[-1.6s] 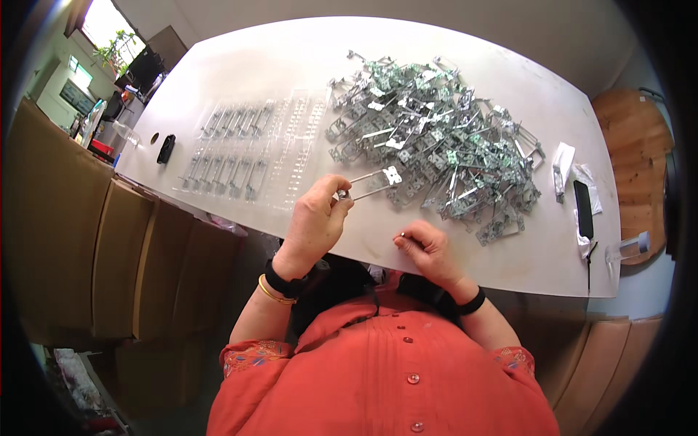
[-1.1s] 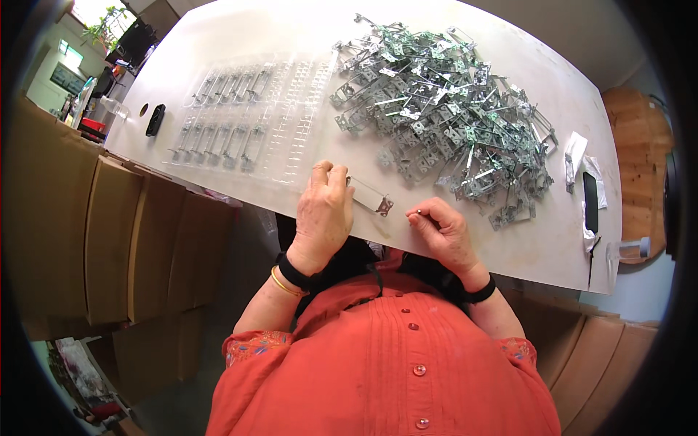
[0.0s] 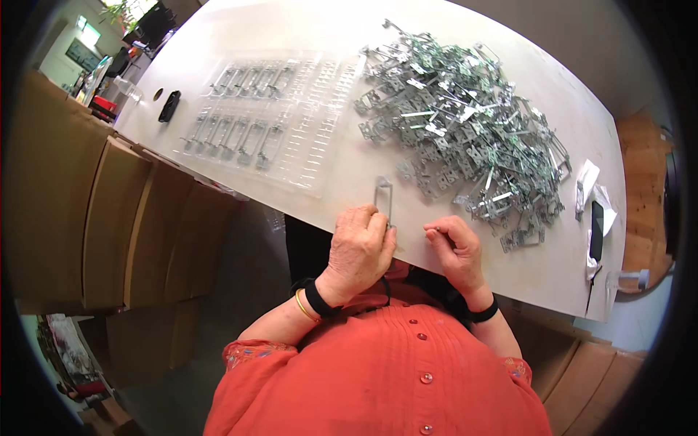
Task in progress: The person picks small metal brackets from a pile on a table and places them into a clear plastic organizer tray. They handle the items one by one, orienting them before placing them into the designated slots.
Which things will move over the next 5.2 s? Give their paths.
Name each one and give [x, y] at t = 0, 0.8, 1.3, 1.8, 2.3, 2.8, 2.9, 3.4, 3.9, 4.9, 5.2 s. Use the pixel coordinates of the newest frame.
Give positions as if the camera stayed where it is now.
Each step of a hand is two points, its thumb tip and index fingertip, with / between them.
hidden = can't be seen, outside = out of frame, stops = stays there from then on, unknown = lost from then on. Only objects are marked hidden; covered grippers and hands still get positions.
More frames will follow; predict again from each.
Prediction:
metal bracket: [383, 203] [389, 210] [389, 210] [400, 225] [403, 230] [402, 229] [402, 229] [402, 229] [402, 229] [409, 235] [409, 235]
small metal pin tool: [428, 229] [433, 224] [435, 222] [442, 223] [434, 228] stops
left hand: [391, 233]/[384, 220] [380, 233]/[378, 220] [379, 231]/[378, 221] [383, 243]/[388, 232] [385, 246]/[390, 224] unknown
right hand: [429, 231]/[429, 229] [434, 228]/[433, 222] [435, 228]/[435, 218] [441, 226]/[442, 215] [436, 228]/[440, 221] [437, 228]/[440, 222] [437, 228]/[440, 222] [436, 228]/[440, 221] [434, 229]/[438, 223] [439, 224]/[442, 219] [439, 226]/[443, 220]

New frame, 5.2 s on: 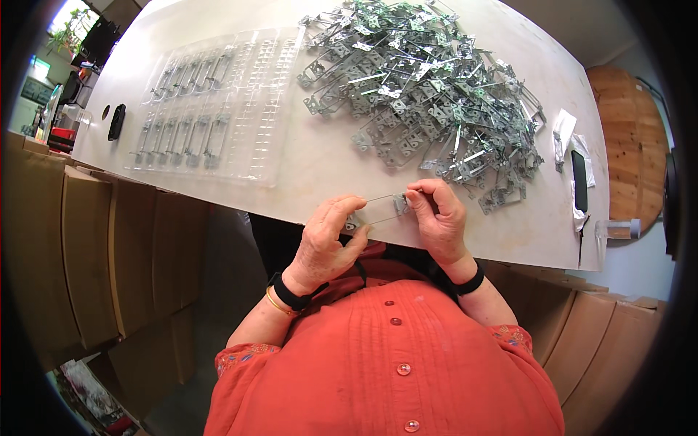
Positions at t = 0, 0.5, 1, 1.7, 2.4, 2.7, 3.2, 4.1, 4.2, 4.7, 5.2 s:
metal bracket: [378, 210] [379, 210] [381, 209] [376, 200] [376, 197] [376, 200] [374, 199] [369, 193] [369, 194] [362, 194] [367, 209]
left hand: [362, 227]/[362, 200] [363, 227]/[362, 200] [365, 226]/[366, 199] [359, 208]/[366, 190] [368, 198]/[366, 187] [360, 196]/[359, 173] [362, 197]/[359, 172] [376, 203]/[362, 177] [381, 206]/[364, 177] [360, 213]/[357, 182] [367, 219]/[361, 188]
right hand: [409, 195]/[413, 189] [409, 193]/[413, 189] [414, 193]/[416, 188] [411, 193]/[414, 191] [405, 206]/[407, 205] [406, 201]/[410, 196] [401, 208]/[399, 203] [402, 208]/[396, 201] [404, 208]/[397, 200] [402, 206]/[396, 197] [410, 202]/[412, 193]

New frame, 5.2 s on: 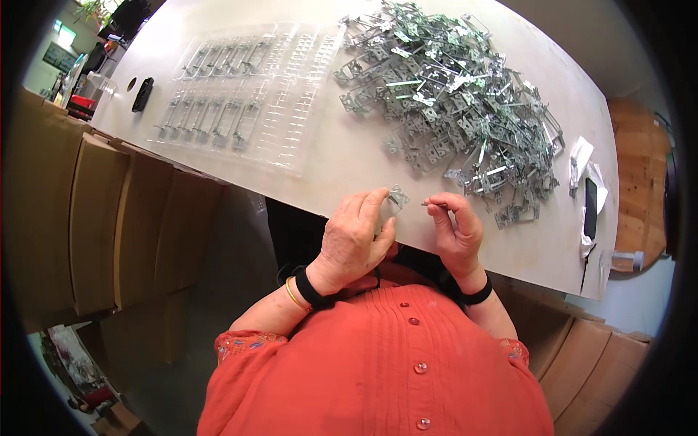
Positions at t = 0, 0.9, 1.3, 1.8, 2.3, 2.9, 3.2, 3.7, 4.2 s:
metal bracket: [388, 210] [396, 216] [397, 216] [397, 217] [395, 216] [396, 218] [402, 225] stops
small metal pin tool: [428, 204] [420, 204] [421, 204] [420, 207] [416, 208] [414, 210] [428, 204] [421, 205] [418, 207]
left hand: [386, 220]/[386, 188] [396, 225]/[397, 194] [396, 226]/[399, 195] [396, 227]/[399, 196] [394, 225]/[397, 195] [393, 225]/[397, 197] [398, 233]/[406, 206] stops
right hand: [430, 208]/[433, 200] [423, 208]/[426, 200] [423, 209]/[425, 201] [423, 209]/[425, 202] [419, 210]/[422, 205] [417, 212]/[420, 206] [431, 207]/[431, 200] [424, 207]/[426, 201] [423, 209]/[423, 202]

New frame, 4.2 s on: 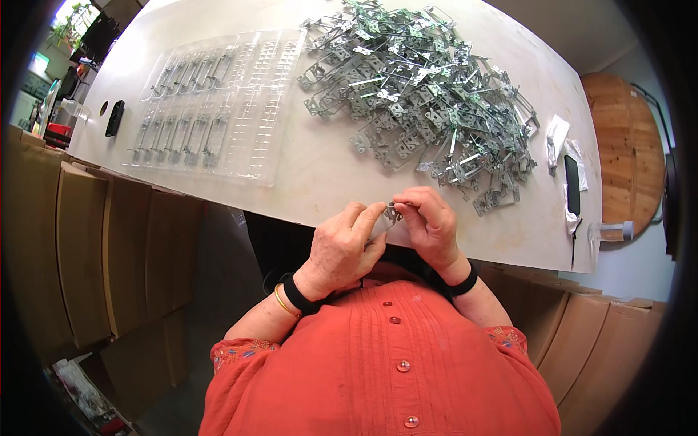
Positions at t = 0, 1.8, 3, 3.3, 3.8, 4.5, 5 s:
metal bracket: [384, 222] [380, 201] [338, 199] [335, 198] [314, 179] [217, 60] [233, 56]
left hand: [379, 233]/[383, 205] [374, 210]/[373, 182] [316, 206]/[325, 194] [320, 204]/[324, 198] [303, 191]/[304, 185] [219, 73]/[226, 72] [231, 70]/[236, 71]
right hand: [399, 205]/[398, 198] [417, 195]/[413, 192] [412, 197]/[411, 196] [413, 195]/[413, 195] [411, 193]/[411, 192] [410, 196]/[410, 197] [411, 199]/[412, 199]

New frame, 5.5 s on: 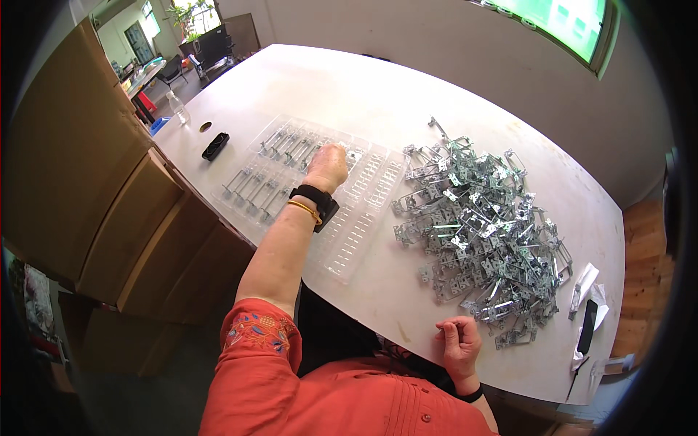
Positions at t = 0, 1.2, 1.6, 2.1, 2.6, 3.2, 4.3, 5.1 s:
left hand: [335, 163]/[340, 166] [339, 172]/[341, 169] [339, 173]/[340, 171] [339, 173]/[340, 171] [337, 167]/[338, 165] [436, 229]/[429, 225] [472, 242]/[470, 239] [402, 334]/[406, 309]

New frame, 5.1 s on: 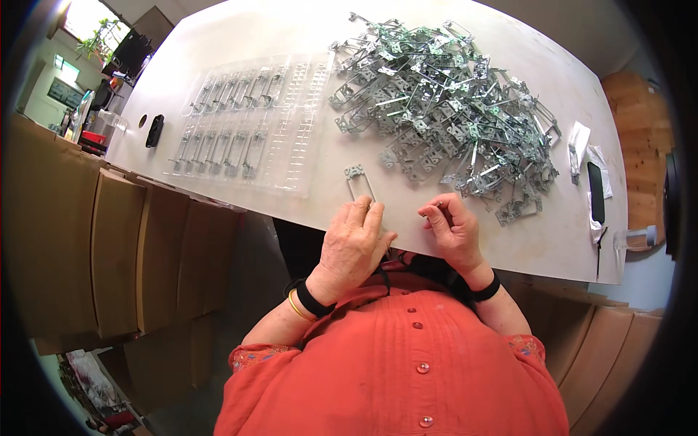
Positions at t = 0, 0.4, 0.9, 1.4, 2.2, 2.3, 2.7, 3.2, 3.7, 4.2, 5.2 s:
metal bracket: [361, 190] [375, 199] [380, 194] [385, 195] [395, 199] [398, 199] [399, 201] [396, 200] [397, 202] [397, 204] [385, 206]
small metal pin tool: [425, 213] [428, 212] [432, 209] [442, 214] [451, 218] [452, 220] [457, 223] [454, 222] [453, 222] [453, 224] [431, 212]
left hand: [389, 235]/[381, 205] [398, 249]/[394, 218] [401, 241]/[395, 214] [402, 250]/[399, 215] [406, 252]/[405, 220] [406, 253]/[406, 223] [407, 252]/[407, 226] [407, 253]/[405, 224] [408, 255]/[405, 225] [407, 257]/[406, 220] [394, 245]/[391, 224]
right hand: [426, 208]/[428, 207] [429, 208]/[431, 207] [431, 206]/[433, 206] [445, 211]/[446, 210] [454, 212]/[456, 214] [457, 213]/[458, 214] [463, 213]/[463, 214] [460, 213]/[460, 214] [459, 214]/[460, 215] [458, 215]/[459, 215] [433, 207]/[433, 207]

